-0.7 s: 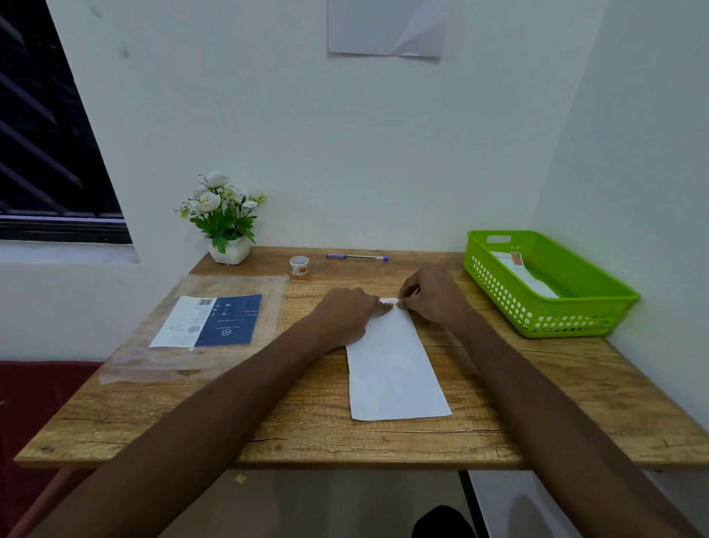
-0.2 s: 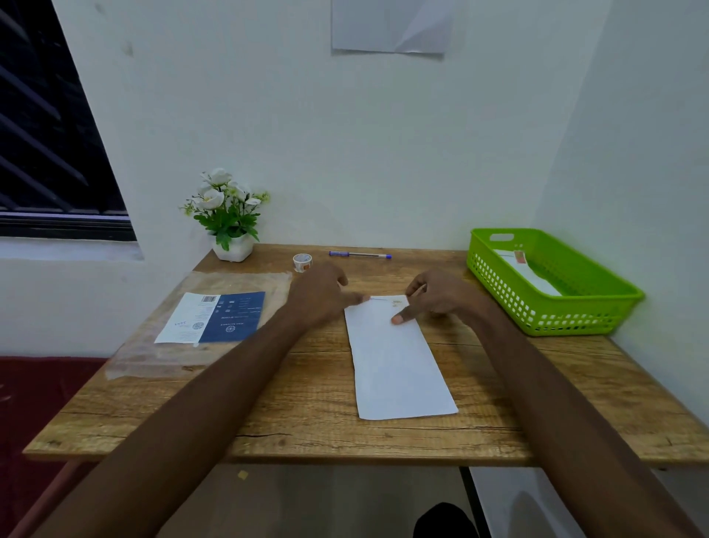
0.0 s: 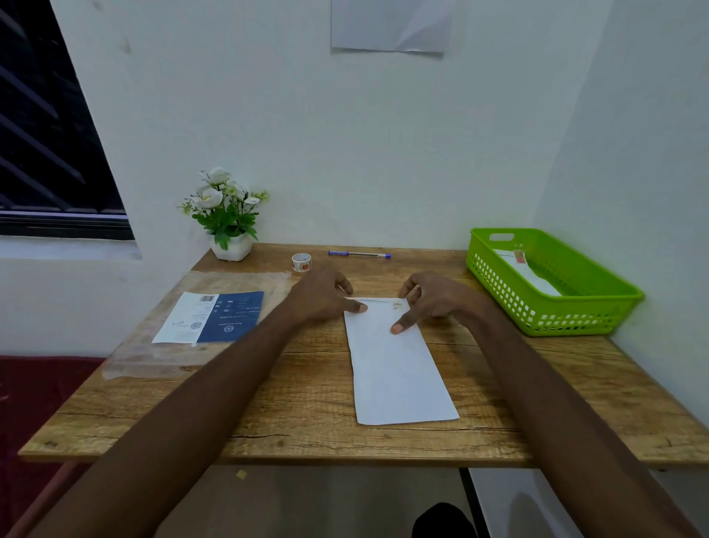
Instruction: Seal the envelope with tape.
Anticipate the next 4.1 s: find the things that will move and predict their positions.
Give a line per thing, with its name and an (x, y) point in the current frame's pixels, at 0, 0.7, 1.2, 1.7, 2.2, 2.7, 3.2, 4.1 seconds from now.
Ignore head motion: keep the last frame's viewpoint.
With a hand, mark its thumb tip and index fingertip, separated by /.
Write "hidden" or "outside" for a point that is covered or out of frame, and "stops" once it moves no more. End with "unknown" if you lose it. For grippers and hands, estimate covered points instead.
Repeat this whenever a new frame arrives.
white envelope: (394, 359) (387, 333) (381, 318) (454, 310) (543, 266) (548, 259) (538, 269) (536, 278)
left hand: (366, 304)/(350, 294) (341, 268)/(344, 267) (333, 256)/(335, 257) (412, 284)/(416, 281) (505, 259)/(479, 230) (520, 261)/(514, 253) (507, 268)/(498, 248) (516, 280)/(505, 261)
right hand: (394, 329)/(401, 299) (396, 315)/(406, 304) (421, 343)/(420, 331) (498, 326)/(502, 322) (595, 279)/(592, 279) (586, 270)/(591, 263) (572, 289)/(572, 274) (565, 293)/(569, 279)

